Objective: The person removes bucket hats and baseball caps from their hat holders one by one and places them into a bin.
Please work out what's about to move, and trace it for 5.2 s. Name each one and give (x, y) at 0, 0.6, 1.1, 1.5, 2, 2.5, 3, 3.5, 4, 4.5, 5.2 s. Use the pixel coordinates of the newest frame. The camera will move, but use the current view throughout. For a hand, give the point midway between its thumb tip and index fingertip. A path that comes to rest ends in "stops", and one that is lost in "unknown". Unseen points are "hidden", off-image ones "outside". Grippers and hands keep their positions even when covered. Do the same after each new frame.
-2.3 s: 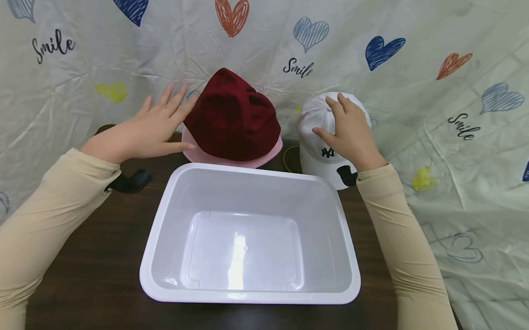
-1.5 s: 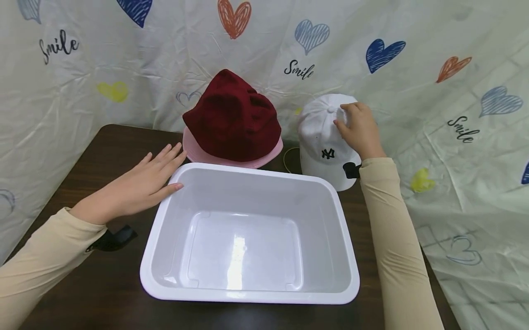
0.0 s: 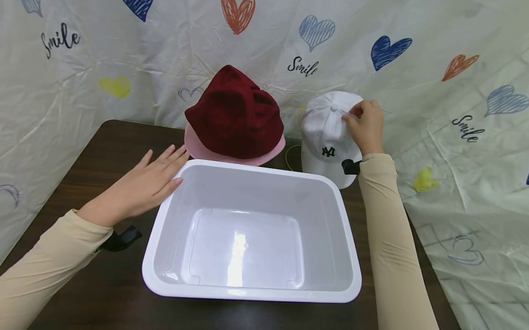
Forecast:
white NY baseball cap: (331, 138) (331, 138) (332, 138) (331, 138) (331, 135) (332, 130) (332, 130) (334, 129) (335, 128) (337, 126) (344, 115)
right hand: (357, 113) (358, 112) (360, 111) (361, 110) (364, 105) (370, 97) (367, 95) (374, 94) (376, 93) (381, 89) (407, 72)

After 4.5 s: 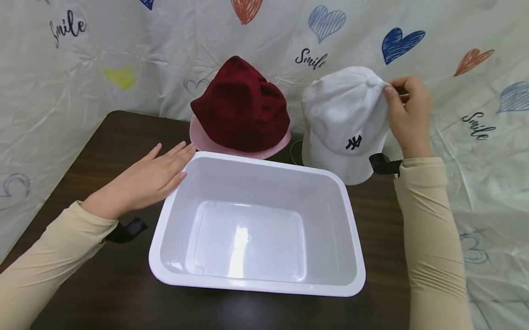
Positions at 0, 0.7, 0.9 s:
white NY baseball cap: (346, 122) (356, 110) hidden
right hand: (392, 84) (422, 67) unknown

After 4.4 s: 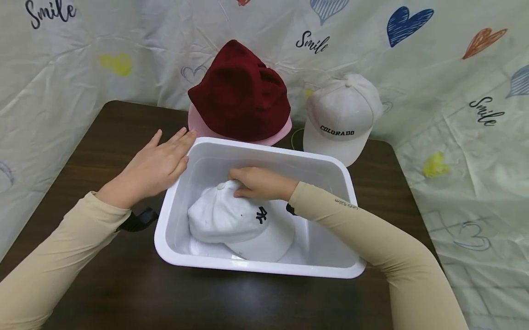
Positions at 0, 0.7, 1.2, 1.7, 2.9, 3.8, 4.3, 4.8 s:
right hand: (240, 191) (228, 208) (225, 202) (227, 193) (325, 100) (381, 88) (378, 93) (376, 97)

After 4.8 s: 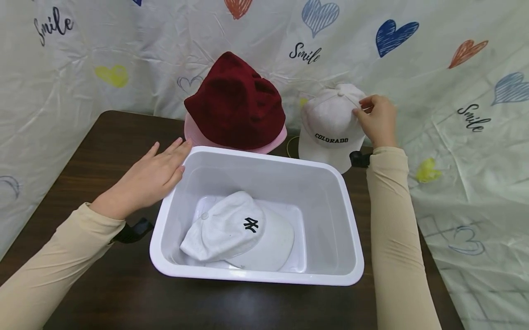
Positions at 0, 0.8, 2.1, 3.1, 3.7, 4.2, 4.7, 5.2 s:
off-white COLORADO baseball cap: (332, 126) (334, 127) (338, 127) (343, 121) (344, 122) (343, 121) stops
right hand: (366, 105) (367, 109) (371, 105) (376, 94) (374, 93) (377, 92) (380, 89) (371, 94)

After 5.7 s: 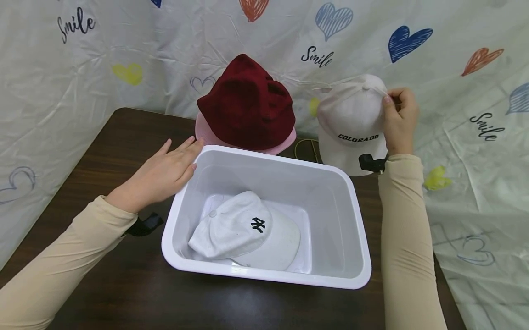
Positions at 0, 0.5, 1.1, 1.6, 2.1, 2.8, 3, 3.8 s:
off-white COLORADO baseball cap: (352, 124) (348, 125) (349, 120) (337, 122) (342, 113) (346, 115) (348, 116) (351, 124)
right hand: (390, 96) (368, 109) (388, 87) (366, 93) (388, 83) (391, 83) (395, 82) (394, 89)

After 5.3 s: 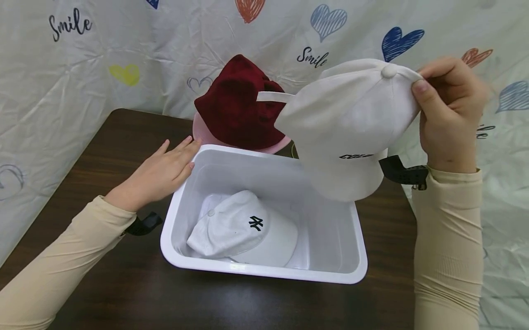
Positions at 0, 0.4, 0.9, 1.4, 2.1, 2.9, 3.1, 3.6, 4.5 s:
off-white COLORADO baseball cap: (345, 124) (326, 148) (289, 190) (275, 219) (246, 226) (242, 232) stops
right hand: (420, 78) (393, 97) (337, 150) (311, 188) (248, 189) (226, 199) (225, 199) (226, 189) (228, 221)

